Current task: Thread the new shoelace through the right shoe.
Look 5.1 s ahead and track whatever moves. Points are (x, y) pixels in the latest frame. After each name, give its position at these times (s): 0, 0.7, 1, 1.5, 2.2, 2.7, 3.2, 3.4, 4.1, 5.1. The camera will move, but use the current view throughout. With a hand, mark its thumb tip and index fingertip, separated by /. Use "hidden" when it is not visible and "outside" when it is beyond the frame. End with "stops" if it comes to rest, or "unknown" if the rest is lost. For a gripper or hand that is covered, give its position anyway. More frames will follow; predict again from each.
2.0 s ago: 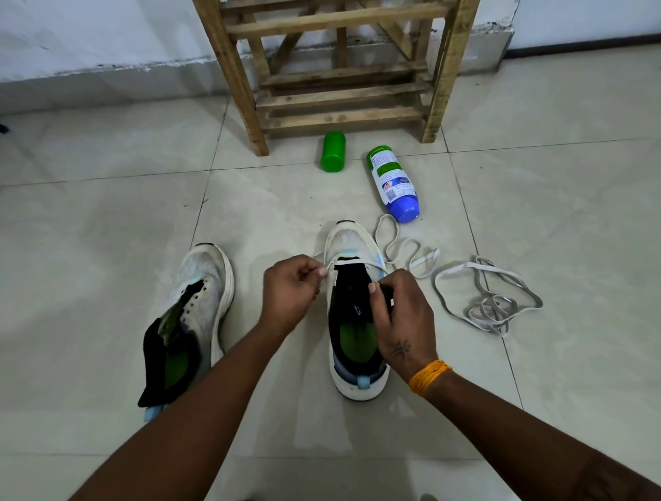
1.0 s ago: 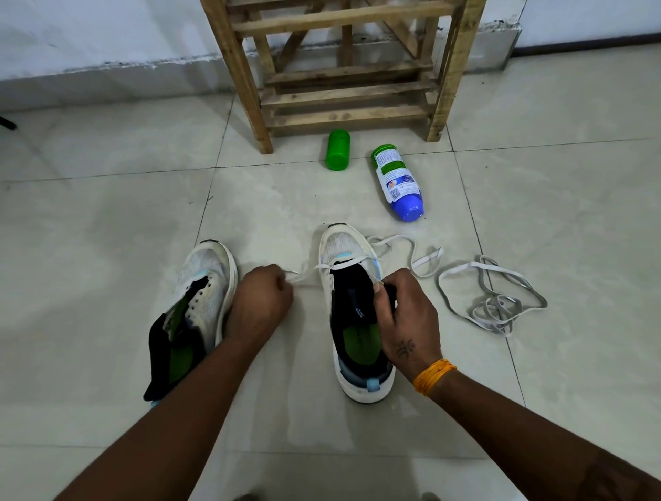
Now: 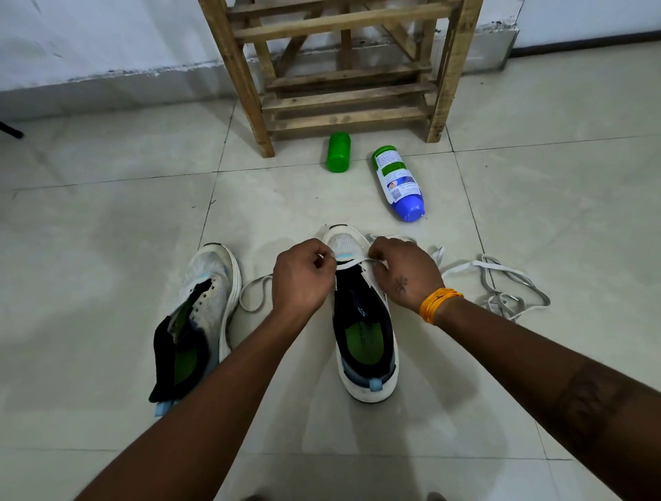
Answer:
flat white shoelace: (350, 261) (341, 228) (369, 238) (371, 244) (351, 245) (342, 249) (279, 260) (282, 268) stops
left hand: (328, 254)/(332, 259) (299, 237)/(304, 239) (366, 226)/(379, 224) (362, 233)/(369, 227) (336, 246)/(337, 252) (318, 248)/(327, 232) (352, 247)/(350, 253) (353, 258)/(355, 266) (349, 274)/(354, 277) (347, 267)/(352, 271)
right hand: (377, 267)/(373, 262) (398, 228)/(396, 228) (378, 235)/(371, 233) (378, 238)/(373, 237) (381, 243)/(381, 246) (384, 248)/(379, 248) (356, 287)/(365, 264) (366, 275)/(370, 271) (371, 267)/(363, 260) (366, 268)/(360, 270)

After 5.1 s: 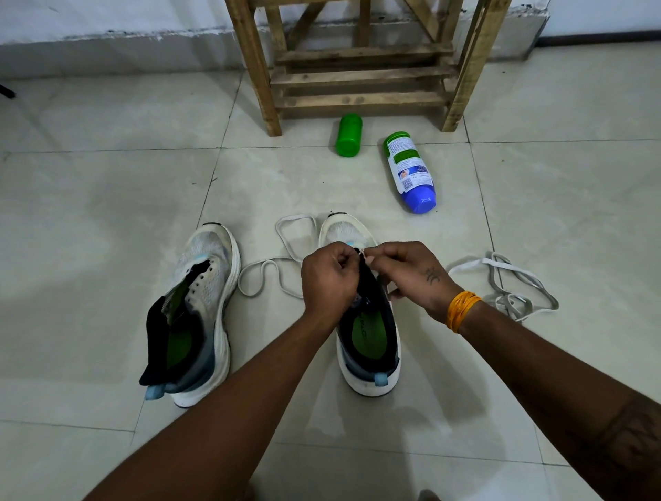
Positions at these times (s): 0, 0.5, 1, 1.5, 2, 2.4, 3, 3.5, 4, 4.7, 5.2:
flat white shoelace: (284, 253) (285, 253) (285, 253) (285, 254) (284, 254) (285, 254) (285, 253) (288, 253) (290, 253) (312, 255) (342, 242)
left hand: (353, 257)/(358, 261) (351, 260)/(359, 260) (349, 264)/(360, 261) (346, 263)/(356, 262) (354, 263)/(354, 261) (359, 260)/(361, 266) (358, 260)/(363, 259) (360, 259)/(362, 262) (365, 254)/(367, 255) (372, 296)/(352, 282) (336, 274)/(330, 280)
right hand: (373, 260)/(367, 261) (370, 268)/(369, 254) (375, 270)/(369, 253) (364, 280)/(372, 261) (371, 252)/(367, 248) (379, 254)/(372, 254) (376, 263)/(371, 259) (376, 264)/(371, 261) (379, 247)/(377, 250) (407, 235)/(403, 240) (457, 248)/(456, 251)

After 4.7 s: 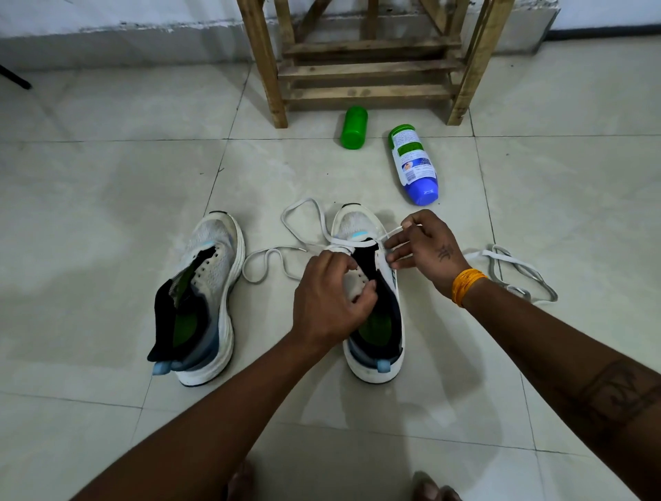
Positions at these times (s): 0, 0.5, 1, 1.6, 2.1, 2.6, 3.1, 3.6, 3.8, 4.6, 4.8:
white sneaker with green insole: (374, 292) (369, 286) (367, 284) (368, 285) (367, 284) (367, 280) (366, 281) (366, 281) (365, 281) (359, 265) (359, 269)
flat white shoelace: (315, 243) (345, 232) (341, 229) (356, 231) (356, 227) (354, 228) (360, 234) (361, 236) (360, 236) (362, 224) (362, 224)
left hand: (372, 283)/(353, 270) (338, 262)/(332, 267) (334, 260)/(329, 267) (331, 258)/(328, 265) (327, 258)/(326, 265) (330, 258)/(327, 264) (327, 259)/(325, 266) (337, 247)/(329, 266) (325, 221)/(331, 231) (326, 220)/(327, 234) (335, 221)/(333, 232)
right hand: (409, 225)/(404, 230) (458, 239)/(457, 243) (408, 241)/(412, 237) (430, 241)/(430, 236) (428, 242)/(430, 237) (397, 240)/(399, 229) (431, 244)/(429, 231) (405, 242)/(402, 231) (387, 232)/(383, 224) (401, 222)/(400, 231) (388, 223)/(389, 222)

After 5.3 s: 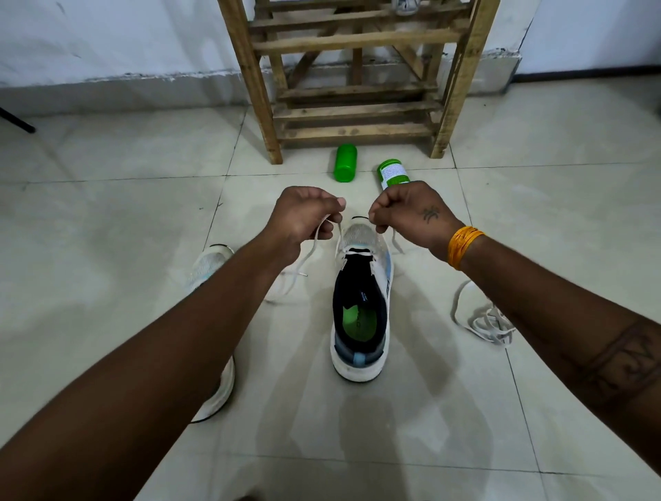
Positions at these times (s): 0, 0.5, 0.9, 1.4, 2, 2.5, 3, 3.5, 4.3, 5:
flat white shoelace: (356, 249) (377, 202) (378, 143) (318, 24) outside outside (319, 98) (348, 242) (371, 248) (357, 249)
left hand: (342, 204)/(337, 210) (355, 132)/(353, 140) outside/(355, 15) outside outside unknown
right hand: (376, 216)/(373, 218) (377, 143)/(379, 153) (368, 7)/(371, 9) outside outside unknown

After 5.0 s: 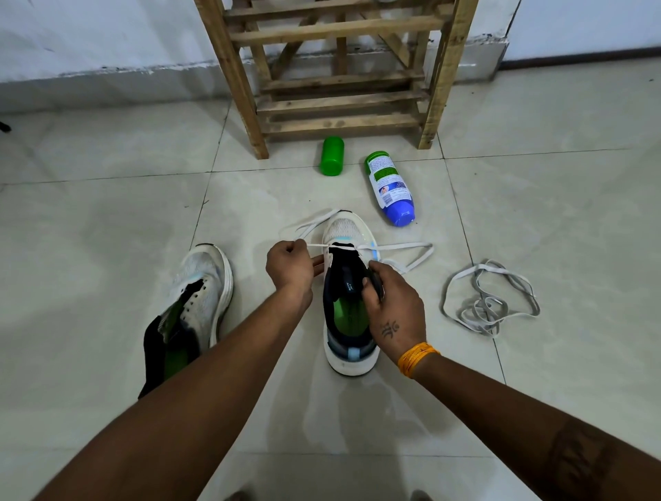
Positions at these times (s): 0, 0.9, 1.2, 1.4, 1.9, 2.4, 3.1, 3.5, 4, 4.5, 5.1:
flat white shoelace: (344, 246) (342, 247) (342, 248) (340, 246) (304, 162) outside outside outside (343, 235) (340, 243) (337, 244)
left hand: (297, 249)/(301, 251) (285, 250)/(296, 254) (295, 227)/(313, 215) (310, 180)/(319, 158) outside unknown
right hand: (367, 280)/(371, 265) (373, 279)/(370, 262) (375, 240)/(372, 240) (368, 191)/(369, 199) outside unknown

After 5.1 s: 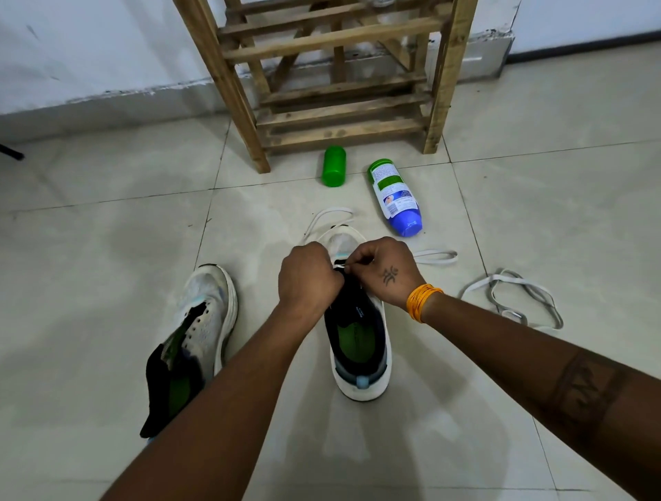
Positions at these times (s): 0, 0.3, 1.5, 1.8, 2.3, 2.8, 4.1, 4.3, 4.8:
white sneaker with green insole: (356, 314) (354, 322) (361, 329) (365, 330) (362, 333) (363, 335) stops
flat white shoelace: (340, 261) (341, 271) (348, 273) (358, 281) (361, 280) (356, 280) (348, 283) stops
left hand: (325, 275)/(324, 280) (325, 282)/(332, 288) (328, 284)/(330, 285) (301, 297)/(305, 299) (331, 291)/(336, 288) (290, 315)/(284, 317) (319, 310)/(320, 302) (336, 292)/(331, 302) (332, 274)/(332, 301)
right hand: (349, 270)/(347, 271) (348, 279)/(348, 284) (360, 278)/(361, 273) (385, 308)/(381, 295) (384, 308)/(380, 294) (385, 309)/(381, 295) stops

